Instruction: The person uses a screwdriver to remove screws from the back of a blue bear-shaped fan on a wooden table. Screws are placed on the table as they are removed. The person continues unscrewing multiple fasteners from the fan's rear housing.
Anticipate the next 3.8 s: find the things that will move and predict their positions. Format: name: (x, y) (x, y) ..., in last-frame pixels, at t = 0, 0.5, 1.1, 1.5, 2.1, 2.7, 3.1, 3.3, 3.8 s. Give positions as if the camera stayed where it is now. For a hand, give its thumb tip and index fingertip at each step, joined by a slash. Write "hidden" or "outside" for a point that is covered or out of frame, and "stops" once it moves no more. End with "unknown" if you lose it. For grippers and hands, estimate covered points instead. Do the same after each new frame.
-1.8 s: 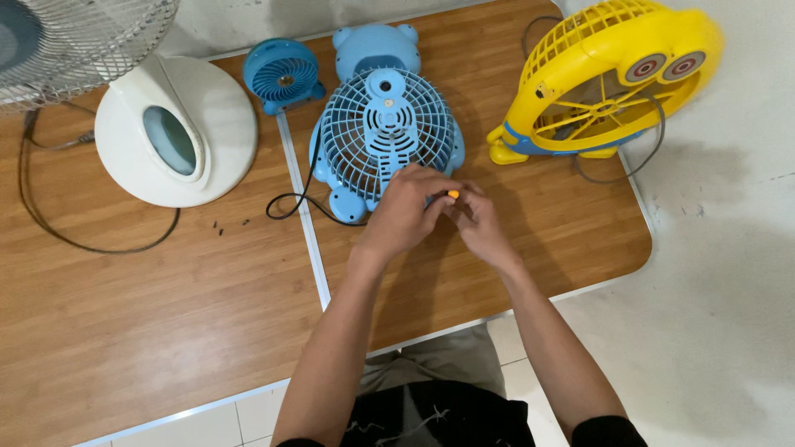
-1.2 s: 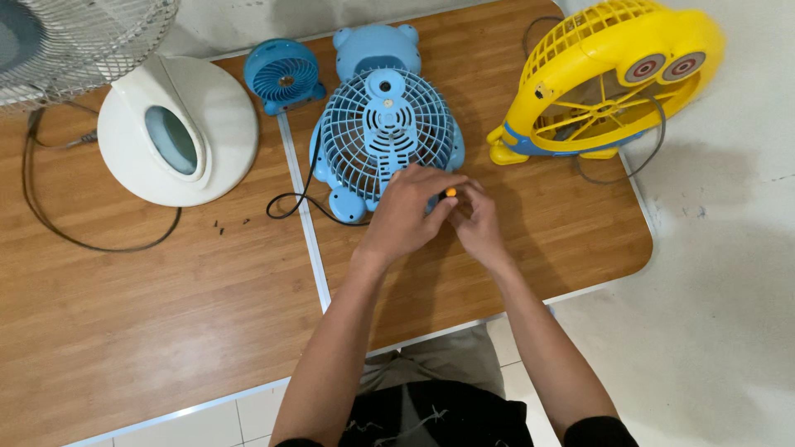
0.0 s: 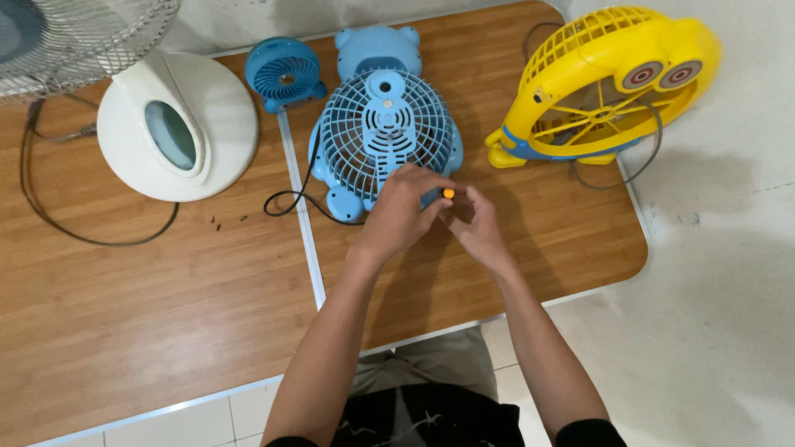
left hand: (447, 205)/(454, 187) (447, 205)/(456, 179) (462, 212)/(442, 193) (450, 208)/(459, 189) (446, 208)/(462, 180) (450, 205)/(455, 180) (453, 208)/(447, 189) (458, 209)/(448, 188) (449, 206)/(461, 186)
right hand: (442, 213)/(444, 195) (445, 211)/(444, 194) (438, 212)/(441, 193) (444, 208)/(439, 198) (450, 207)/(444, 196) (449, 211)/(446, 189) (445, 215)/(449, 191) (445, 213)/(448, 194) (461, 210)/(451, 188)

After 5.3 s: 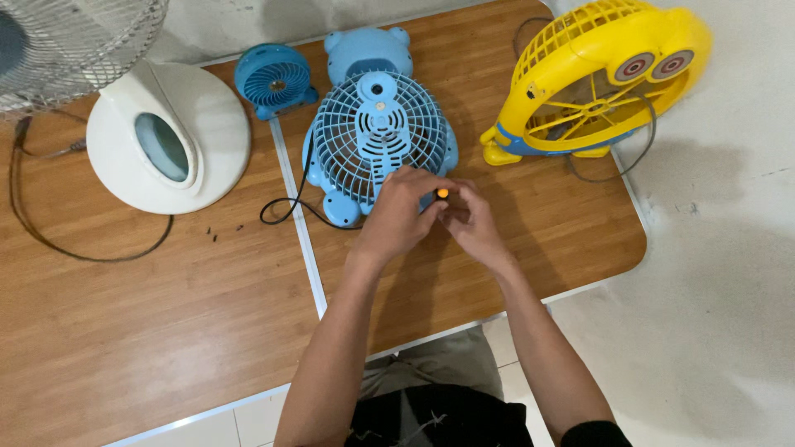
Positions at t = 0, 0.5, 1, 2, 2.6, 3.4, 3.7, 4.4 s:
right hand: (442, 213)/(439, 190) (442, 211)/(437, 198) (457, 215)/(448, 188) (436, 215)/(436, 198) (457, 209)/(449, 189) (453, 210)/(445, 192) (436, 215)/(438, 194) (449, 211)/(445, 189)

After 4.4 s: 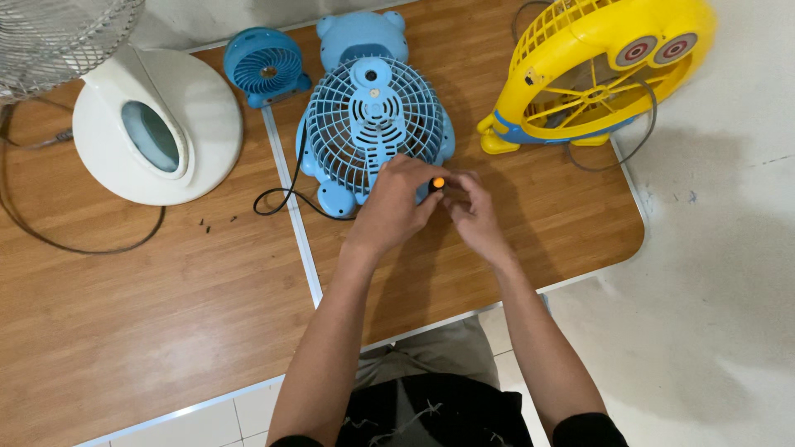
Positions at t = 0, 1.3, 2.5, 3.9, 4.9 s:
right hand: (446, 202)/(442, 180) (430, 205)/(433, 181) (432, 202)/(435, 183) (443, 204)/(432, 184) (444, 209)/(438, 189)

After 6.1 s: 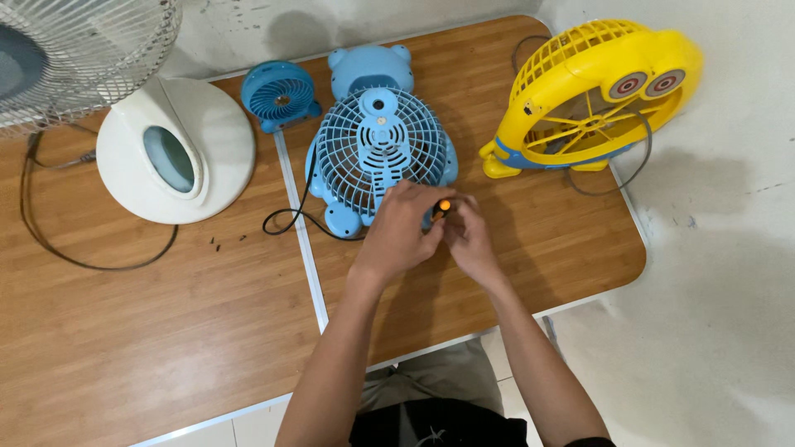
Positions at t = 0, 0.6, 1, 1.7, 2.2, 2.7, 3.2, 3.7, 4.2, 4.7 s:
black and orange screwdriver: (442, 209) (443, 212) (444, 212) (443, 211) (442, 211) (440, 208) (370, 199) (323, 221) (328, 223) (336, 222)
left hand: (439, 225)/(451, 194) (447, 229)/(438, 200) (436, 224)/(445, 203) (435, 223)/(451, 196) (444, 224)/(439, 202) (437, 220)/(443, 198) (369, 209)/(362, 179) (326, 233)/(320, 205) (329, 235)/(328, 208) (334, 237)/(331, 210)
right hand: (442, 225)/(440, 200) (438, 227)/(439, 206) (444, 227)/(437, 204) (446, 226)/(436, 205) (438, 227)/(438, 207) (455, 221)/(448, 203) (427, 218)/(418, 205) (342, 214)/(335, 203) (334, 220)/(333, 208) (333, 226)/(339, 212)

